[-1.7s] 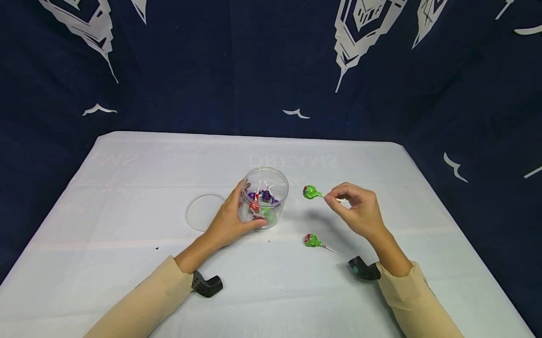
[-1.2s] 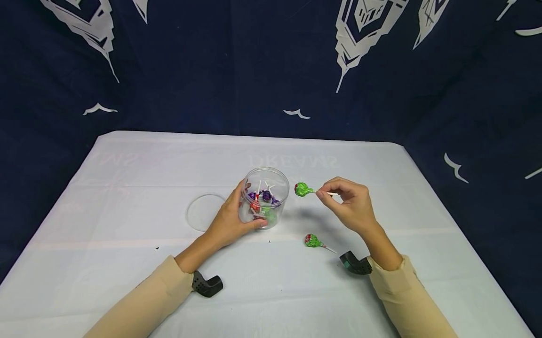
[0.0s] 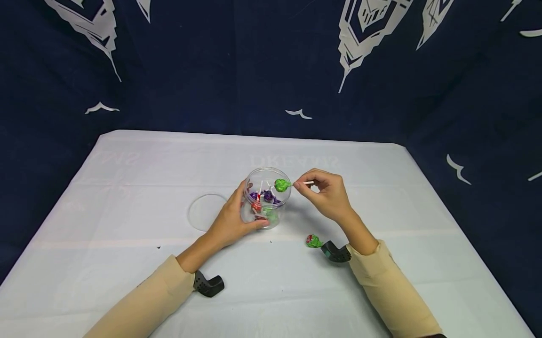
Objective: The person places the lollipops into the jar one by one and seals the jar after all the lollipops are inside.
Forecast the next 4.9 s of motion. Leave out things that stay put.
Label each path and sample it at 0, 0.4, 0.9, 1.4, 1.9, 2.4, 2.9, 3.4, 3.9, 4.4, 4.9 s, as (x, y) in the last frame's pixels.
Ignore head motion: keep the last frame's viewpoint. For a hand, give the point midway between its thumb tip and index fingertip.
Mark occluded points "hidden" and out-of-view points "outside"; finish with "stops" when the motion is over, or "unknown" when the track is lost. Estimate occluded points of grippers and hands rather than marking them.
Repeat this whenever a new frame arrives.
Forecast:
green-wrapped lollipop: (283, 185) (277, 186) (272, 206) hidden hidden hidden hidden hidden hidden hidden hidden
right hand: (303, 185) (296, 186) (293, 185) (298, 184) (302, 186) (311, 190) (320, 196) (324, 201) (330, 208) (332, 214) (333, 220)

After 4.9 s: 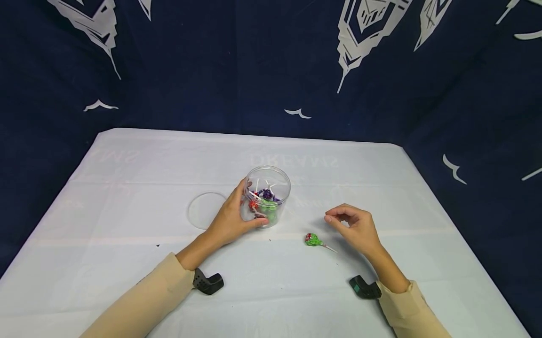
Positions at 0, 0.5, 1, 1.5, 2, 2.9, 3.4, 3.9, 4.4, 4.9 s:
green-wrapped lollipop: (314, 240) (314, 240) (314, 240) (314, 240) (314, 240) (314, 237) (316, 230) (318, 222) (319, 211) (318, 200)
right hand: (332, 218) (333, 223) (330, 233) (329, 247) (330, 250) (331, 245) (334, 240) (336, 231) (337, 220) (337, 209)

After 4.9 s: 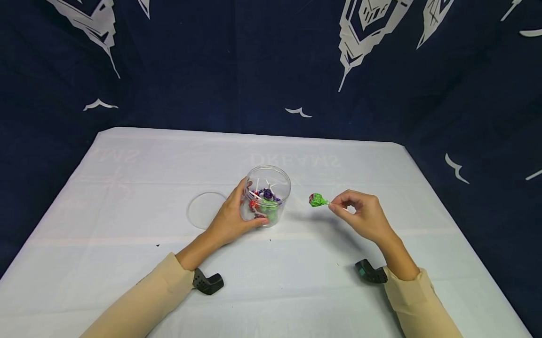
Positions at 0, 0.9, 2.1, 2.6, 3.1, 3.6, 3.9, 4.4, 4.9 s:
green-wrapped lollipop: (318, 200) (304, 191) (285, 180) (279, 184) (276, 194) stops
right hand: (338, 209) (326, 194) (304, 181) (297, 181) (298, 180) (297, 180) (296, 178) (294, 181) (283, 189)

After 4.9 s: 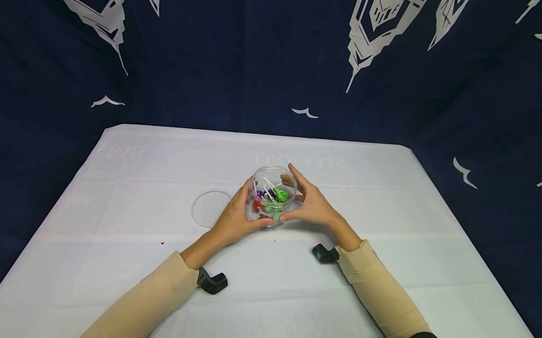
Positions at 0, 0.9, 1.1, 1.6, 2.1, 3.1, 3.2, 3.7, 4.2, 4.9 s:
clear round plastic jar lid: (213, 208) (213, 208) (213, 208) (213, 208) (215, 207) (245, 168) (254, 171) (278, 182) stops
left hand: (270, 198) (266, 194) (254, 186) (231, 206) (227, 206) (255, 167) (263, 170) (289, 185) (287, 182) (295, 180)

